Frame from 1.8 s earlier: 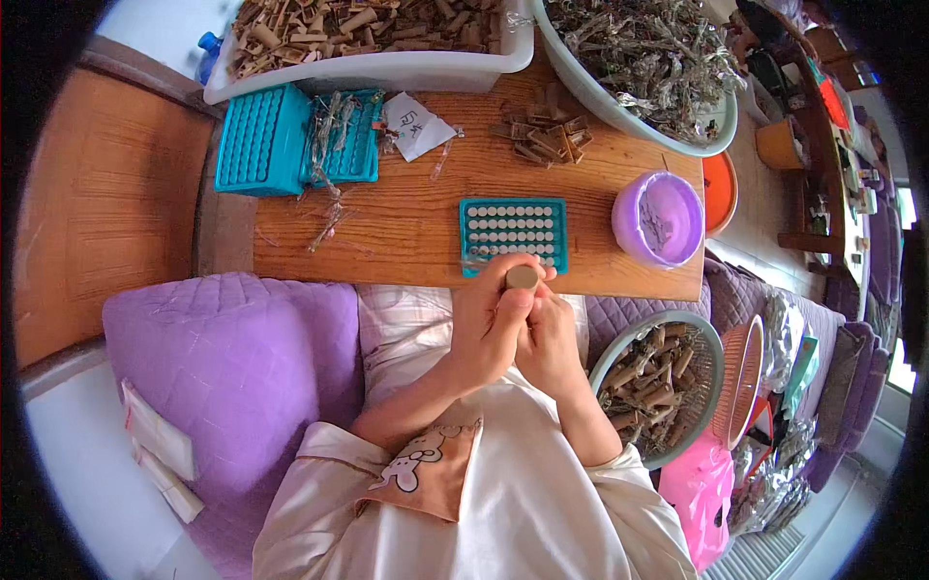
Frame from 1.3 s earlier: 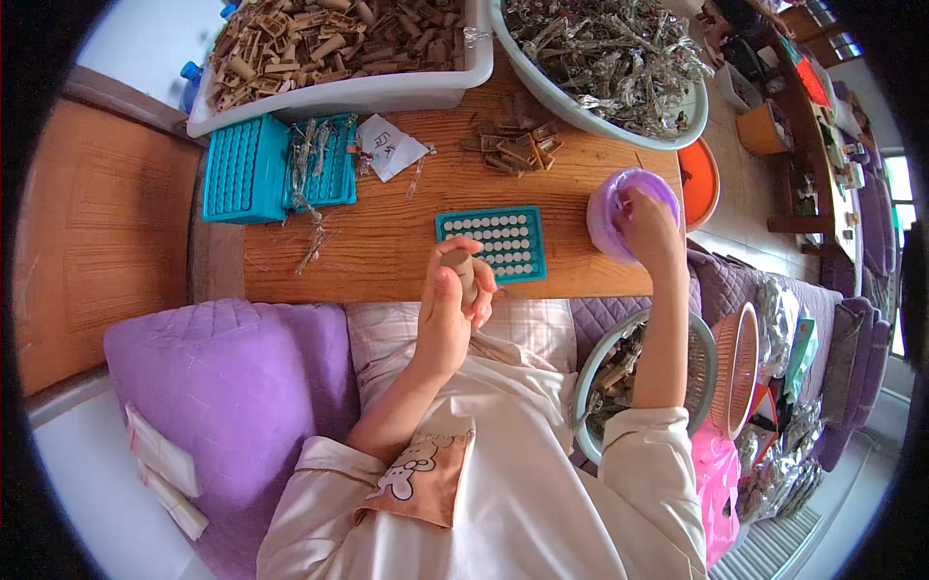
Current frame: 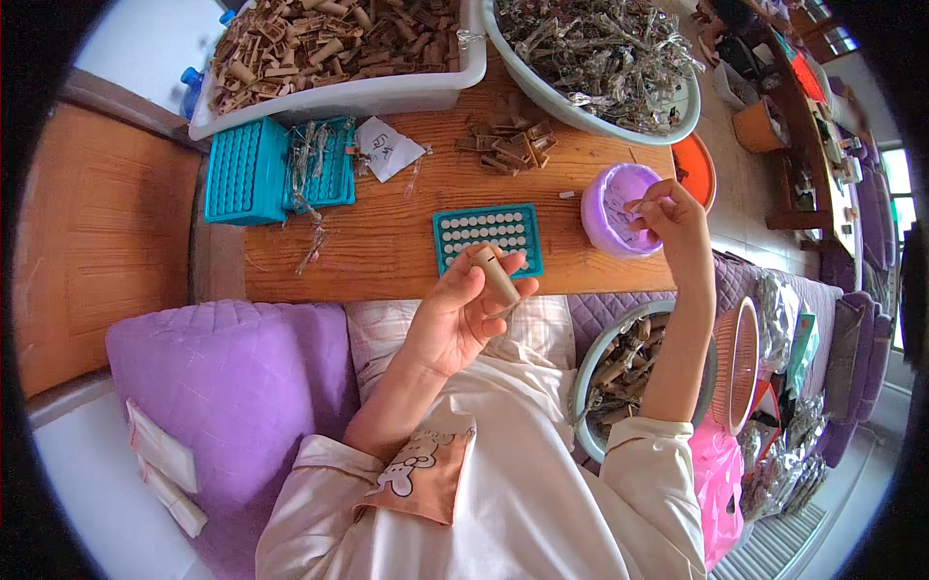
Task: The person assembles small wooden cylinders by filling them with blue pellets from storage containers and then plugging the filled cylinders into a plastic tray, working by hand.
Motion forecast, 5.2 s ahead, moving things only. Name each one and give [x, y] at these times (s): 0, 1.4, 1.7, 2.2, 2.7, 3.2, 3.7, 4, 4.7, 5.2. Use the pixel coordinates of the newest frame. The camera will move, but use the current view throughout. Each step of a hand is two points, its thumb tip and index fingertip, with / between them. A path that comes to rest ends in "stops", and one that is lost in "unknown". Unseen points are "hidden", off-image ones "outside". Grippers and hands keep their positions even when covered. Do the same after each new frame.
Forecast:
brown cork-shaped cylinder: [495, 277] [529, 301] [527, 304] hidden hidden hidden hidden hidden hidden hidden
brown half-cylinder casing: hidden hidden hidden hidden hidden hidden [404, 203] [409, 223] [444, 269] [431, 285]
silver LED wire bundle: hidden hidden hidden hidden hidden hidden [692, 107] [776, 81] [499, 256] [492, 287]
small white plastic tab: [634, 204] [539, 280] hidden hidden hidden hidden hidden hidden hidden hidden
left hand: [469, 265]/[497, 247] [513, 279]/[540, 276] [514, 283]/[537, 282] [416, 124]/[416, 107] [359, 35]/[339, 18] [320, 49]/[335, 41] [396, 195]/[417, 180] [410, 220]/[422, 206] [498, 275]/[491, 211] [479, 291]/[478, 261]
right hand: [641, 207]/[642, 202] [550, 282]/[544, 280] [544, 282]/[536, 273] [663, 368]/[653, 357] [655, 237]/[642, 212] [679, 114]/[684, 106] [713, 96]/[703, 89] [787, 90]/[772, 65] [532, 258]/[514, 225] [513, 296]/[506, 265]

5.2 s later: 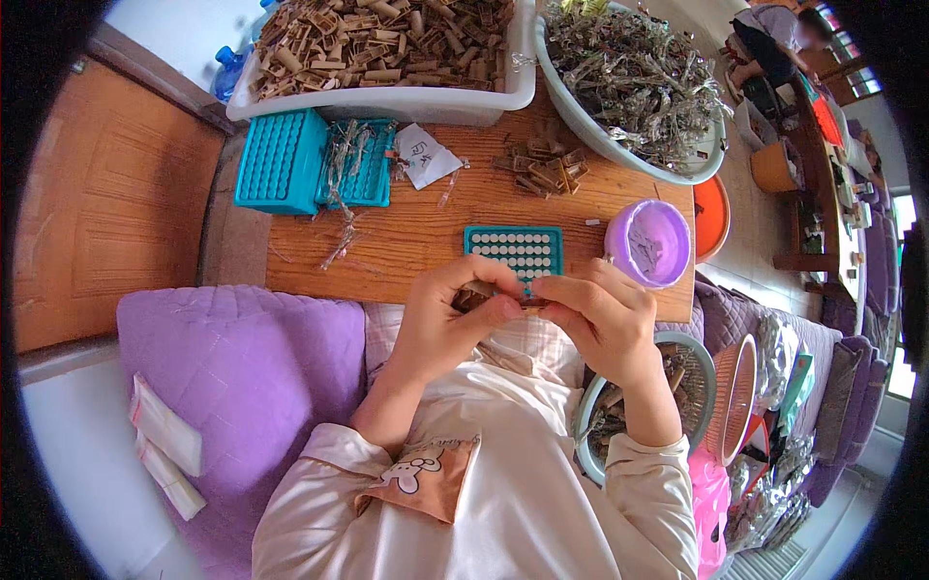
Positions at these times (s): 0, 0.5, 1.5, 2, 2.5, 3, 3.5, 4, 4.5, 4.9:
brown half-cylinder casing: [470, 297] [476, 302] [486, 293] [493, 283] [490, 269] [484, 264] [508, 264] [476, 270] [493, 280] [485, 292]
silver LED wire bundle: [528, 304] [531, 312] [506, 307] [496, 291] [490, 272] [485, 269] hidden hidden hidden hidden
left hand: [517, 307]/[516, 279] [524, 322]/[516, 303] [506, 330]/[491, 271] [500, 312]/[503, 259] [484, 267]/[491, 234] [468, 258]/[473, 223] [507, 271]/[509, 237] [473, 262]/[477, 237] [496, 279]/[501, 250] [484, 286]/[496, 268]
right hand: [546, 315]/[546, 286] [548, 322]/[550, 296] [522, 315]/[528, 306] [514, 313]/[509, 298] [529, 295]/[537, 267] [523, 309]/[518, 239] [522, 279]/[515, 243] [553, 237]/[552, 227] [517, 277]/[513, 268] [561, 251]/[561, 239]

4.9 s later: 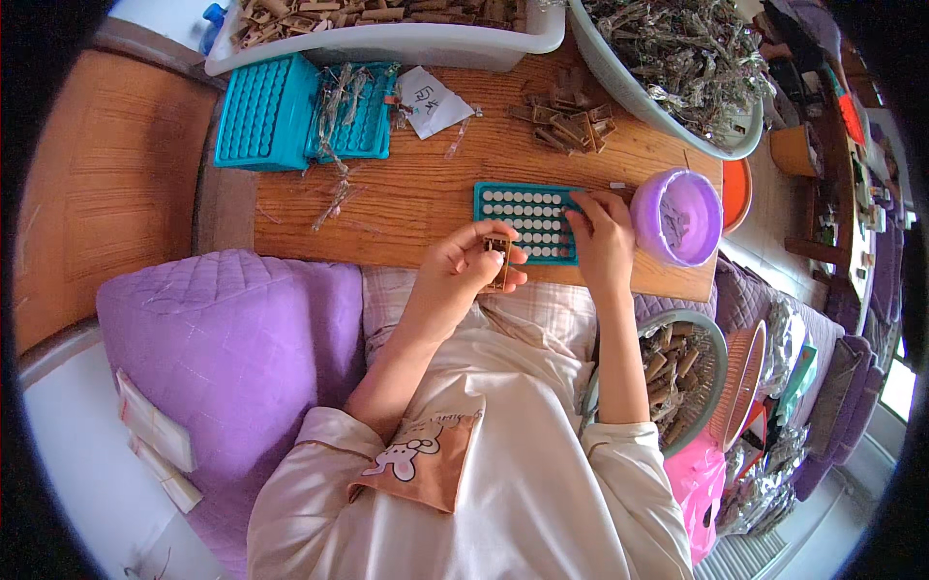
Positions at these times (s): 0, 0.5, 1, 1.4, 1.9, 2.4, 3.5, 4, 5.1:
brown half-cylinder casing: [496, 261] [516, 272] [502, 271] [513, 273] [530, 272] [521, 287] [519, 309] [483, 279] [560, 208]
left hand: [496, 254]/[510, 232] [518, 269]/[531, 247] [505, 262]/[518, 251] [519, 266]/[528, 251] [531, 287]/[538, 257] [522, 299]/[526, 269] [526, 321]/[541, 307] [486, 279]/[499, 255] [565, 231]/[565, 176]
right hand: [581, 215]/[581, 201] [549, 263]/[550, 254] [581, 229]/[581, 214] [565, 252]/[567, 242] [548, 284]/[557, 273] [545, 293]/[548, 287] [569, 252]/[556, 212] [584, 149]/[584, 145] [575, 249]/[587, 222]

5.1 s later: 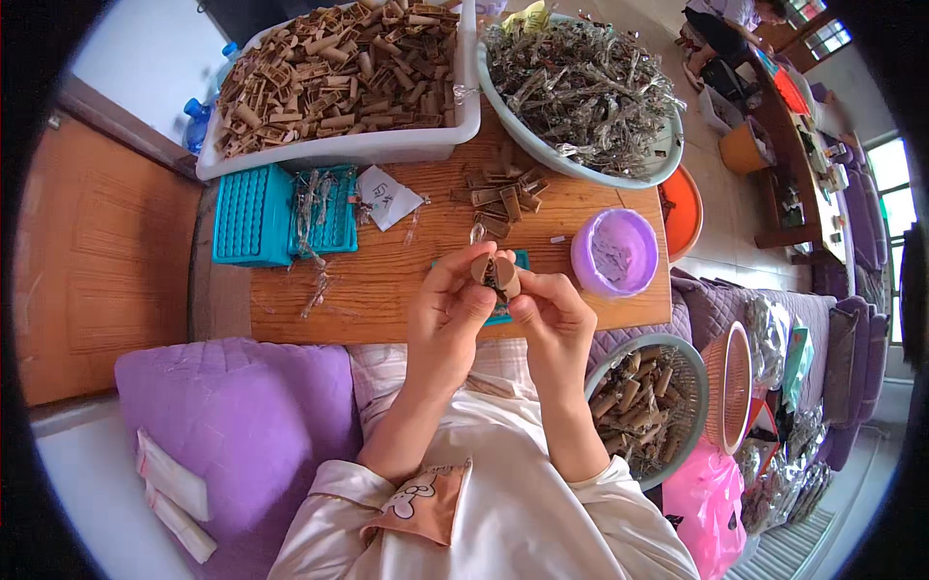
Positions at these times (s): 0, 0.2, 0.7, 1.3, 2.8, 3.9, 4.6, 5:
brown half-cylinder casing: [483, 271] [492, 276] [507, 296] [432, 276] [470, 302] [505, 321] [517, 323] hidden
brown half-cylinder cover: [507, 275] [509, 277] [519, 296] [437, 275] [473, 301] [509, 321] [520, 322] hidden
small white plastic tab: hidden hidden hidden hidden [557, 326] [513, 296] hidden hidden
left hand: [488, 288]/[485, 245] [504, 296]/[493, 250] [513, 308]/[521, 283] [409, 272]/[448, 251] [444, 290]/[471, 273] [482, 300]/[515, 302] [503, 304]/[525, 302] [535, 308]/[544, 288]
right hand: [509, 302]/[515, 277] [502, 302]/[512, 281] [483, 330]/[486, 318] [607, 250]/[605, 234] [560, 348]/[556, 328] [528, 298]/[536, 291] [544, 307]/[541, 304] [631, 358]/[625, 350]

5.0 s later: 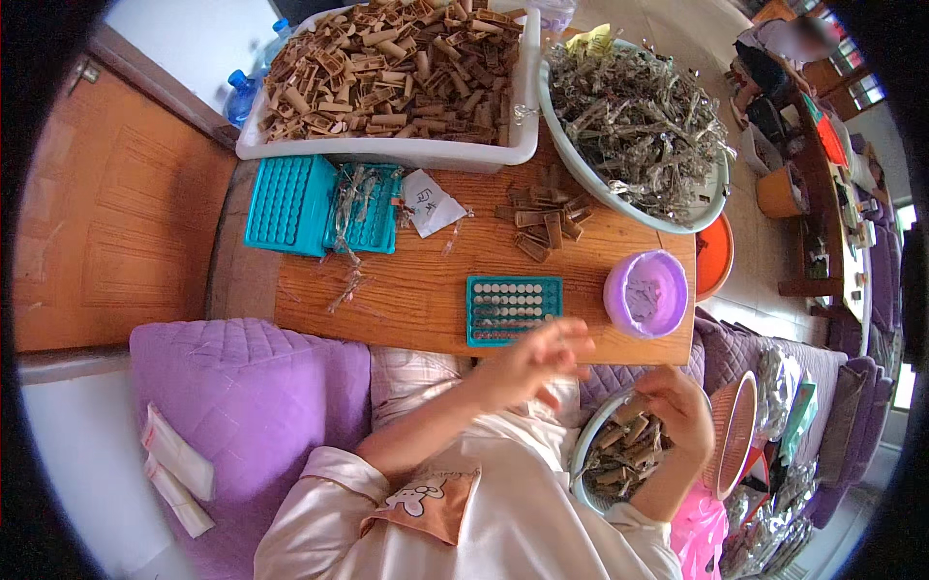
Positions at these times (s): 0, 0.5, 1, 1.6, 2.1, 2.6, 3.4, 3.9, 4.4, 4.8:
brown half-cylinder casing: hidden hidden [410, 82] [470, 234] [522, 287] [500, 332] [493, 322] [483, 308] [501, 340] [511, 338]
silver LED wire bundle: hidden hidden hidden [788, 142] [631, 253] [553, 327] [545, 330] [546, 320] [522, 348] [521, 343]
left hand: [567, 342]/[577, 322] [377, 101]/[375, 100] [403, 84]/[406, 83] [454, 231]/[457, 192] [526, 295]/[546, 263] [548, 337]/[543, 309] [542, 345]/[531, 316] [464, 302]/[502, 280] [511, 367]/[504, 317] [517, 363]/[521, 312]
right hand: [647, 401]/[643, 392] [674, 391]/[671, 374] [719, 196]/[731, 181] [812, 138]/[812, 116] [636, 263]/[651, 212] [567, 336]/[571, 317] [572, 344]/[559, 319] [548, 337]/[558, 314] [526, 359]/[542, 354] [532, 357]/[535, 350]

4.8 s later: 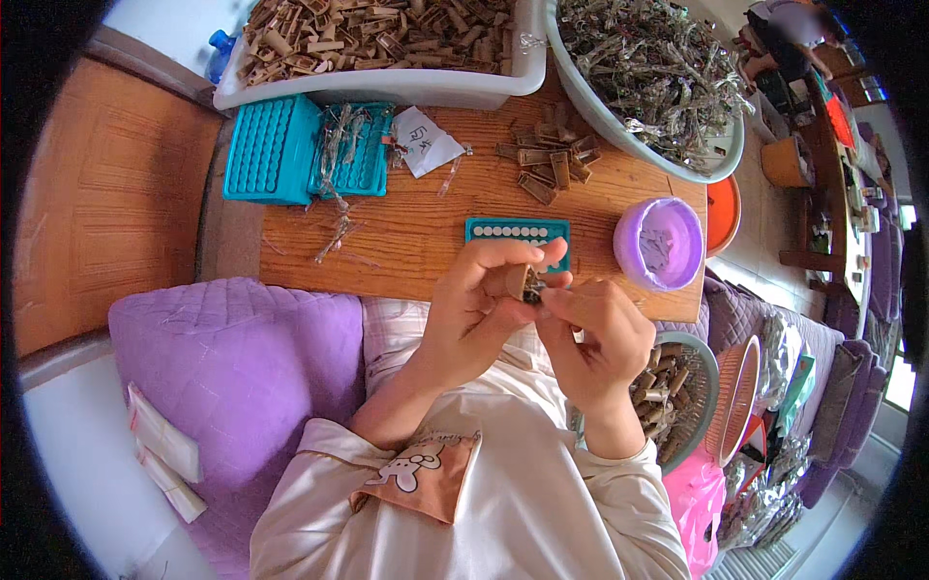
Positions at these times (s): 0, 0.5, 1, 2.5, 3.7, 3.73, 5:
brown half-cylinder casing: [523, 283] [509, 259] [504, 252] [464, 242] [489, 305] [489, 305] [528, 358]
silver LED wire bundle: [534, 289] [509, 266] [505, 258] [461, 241] hidden hidden hidden
left hand: [530, 312]/[534, 251] [505, 261]/[518, 222] [501, 256]/[496, 212] [460, 236]/[465, 205] [492, 297]/[505, 282] [493, 298]/[506, 283] [528, 372]/[542, 360]
right hand: [546, 306]/[550, 297] [550, 295]/[553, 264] [544, 282]/[562, 255] [565, 252]/[565, 239] [562, 287]/[565, 274] [563, 287]/[565, 277] [551, 346]/[555, 311]

